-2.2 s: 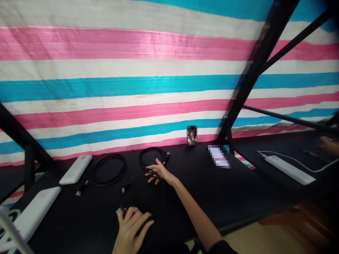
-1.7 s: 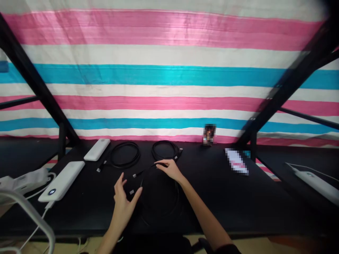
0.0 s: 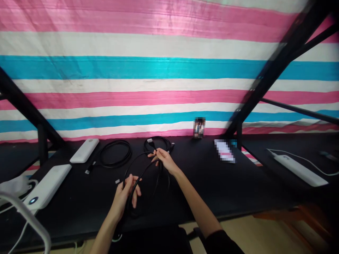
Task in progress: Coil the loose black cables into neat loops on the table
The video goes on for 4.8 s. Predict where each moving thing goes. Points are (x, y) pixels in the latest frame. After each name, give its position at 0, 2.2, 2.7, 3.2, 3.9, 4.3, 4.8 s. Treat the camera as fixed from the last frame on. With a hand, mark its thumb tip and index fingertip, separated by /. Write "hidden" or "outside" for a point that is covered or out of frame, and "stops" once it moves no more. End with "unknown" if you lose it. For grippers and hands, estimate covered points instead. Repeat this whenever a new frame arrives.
black cable with connectors: (146, 180) (140, 168) (129, 178) (138, 170) (131, 160) (129, 167) (137, 171)
right hand: (156, 150)/(155, 154) (178, 141)/(175, 143) (148, 158)/(146, 160) (152, 153)/(154, 155) (184, 138)/(179, 140) (207, 140)/(204, 143) (188, 139)/(182, 141)

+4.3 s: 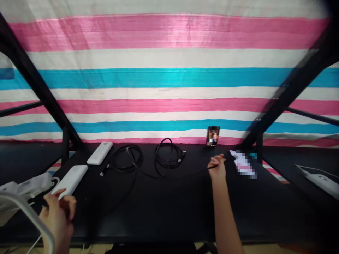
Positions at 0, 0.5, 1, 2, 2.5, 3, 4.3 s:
black cable with connectors: (143, 174) (150, 178) (148, 182) (151, 174) (157, 171) (149, 174) (151, 165)
left hand: (54, 190)/(68, 189) (105, 179)/(113, 182) (129, 182)/(133, 179) (129, 172)/(126, 169) (156, 178)/(155, 174) (124, 160)/(134, 168) (147, 161)/(137, 164)
right hand: (223, 151)/(220, 154) (203, 149)/(195, 151) (168, 161)/(161, 159) (181, 156)/(179, 162) (174, 159)/(172, 159) (165, 159)/(170, 168) (164, 159)/(149, 167)

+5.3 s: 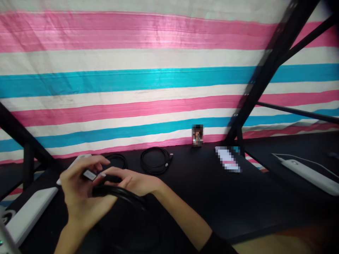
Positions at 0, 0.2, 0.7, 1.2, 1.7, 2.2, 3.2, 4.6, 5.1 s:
black cable with connectors: (124, 205) (128, 206) (125, 194) (131, 189) (141, 176) (142, 166) (137, 139) (140, 138) (134, 131)
left hand: (126, 176)/(110, 163) (135, 178)/(113, 154) (119, 155)/(113, 147) (108, 173)/(109, 173) (144, 147)/(138, 135) (139, 141)/(140, 143) (128, 140)/(131, 132) (127, 133)/(120, 147) (105, 127)/(113, 140)
right hand: (103, 186)/(92, 182) (113, 168)/(107, 168) (144, 137)/(141, 142) (143, 139)/(144, 148) (139, 138)/(133, 135) unknown

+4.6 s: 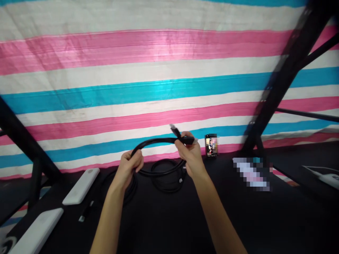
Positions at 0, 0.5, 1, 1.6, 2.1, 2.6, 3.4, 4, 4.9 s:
black cable with connectors: (159, 157) (153, 148) (140, 150) (137, 156) (149, 155) (167, 165) (163, 175) stops
black cable with connectors: (118, 186) (118, 186) (118, 186) (118, 186) (118, 186) (118, 186) (117, 188) (116, 181) (138, 170)
left hand: (142, 149)/(133, 165) (119, 144)/(127, 157) (105, 142)/(112, 155) (101, 150)/(104, 175) (124, 149)/(120, 169) (156, 162)/(151, 161) (136, 189)/(131, 188) (123, 157)/(123, 161) (82, 150)/(85, 158)
right hand: (174, 141)/(180, 138) (185, 134)/(181, 128) (168, 151)/(163, 137) (159, 158)/(153, 154) (165, 153)/(167, 167) (178, 157)/(181, 164) (172, 162)/(176, 160) (155, 165)/(153, 161) (179, 139)/(172, 151)

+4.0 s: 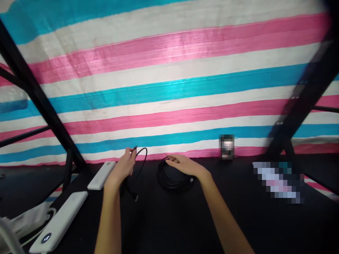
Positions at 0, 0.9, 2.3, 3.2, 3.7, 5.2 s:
black cable with connectors: (132, 171) (164, 161) hidden hidden (142, 170) (157, 155)
left hand: (137, 152)/(137, 155) (105, 142)/(108, 149) (99, 137)/(99, 156) (107, 141)/(109, 152) (111, 140)/(120, 145) (127, 139)/(123, 156)
right hand: (166, 161)/(165, 157) (191, 137)/(183, 148) (187, 146)/(193, 153) (194, 149)/(191, 149) (170, 167)/(169, 167) (172, 143)/(180, 162)

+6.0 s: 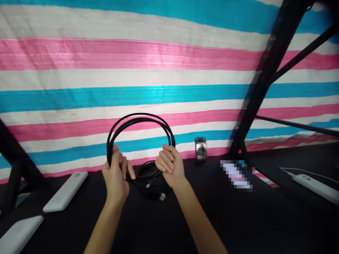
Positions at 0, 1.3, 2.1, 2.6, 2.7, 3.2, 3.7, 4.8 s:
black cable with connectors: (141, 148) (154, 148) (152, 148) (153, 145) (151, 145) (148, 152) (142, 156) (145, 169)
left hand: (122, 146)/(122, 164) (134, 146)/(135, 160) (133, 149)/(114, 143) (138, 153)/(142, 156) (138, 151)/(143, 155) (131, 151)/(133, 156) (127, 150)/(123, 157) (139, 152)/(128, 166)
right hand: (163, 144)/(174, 160) (174, 139)/(169, 145) (167, 139)/(163, 143) (166, 143)/(162, 145) (168, 141)/(161, 144) (159, 141)/(157, 142) (152, 148)/(157, 133) (154, 146)/(154, 148)

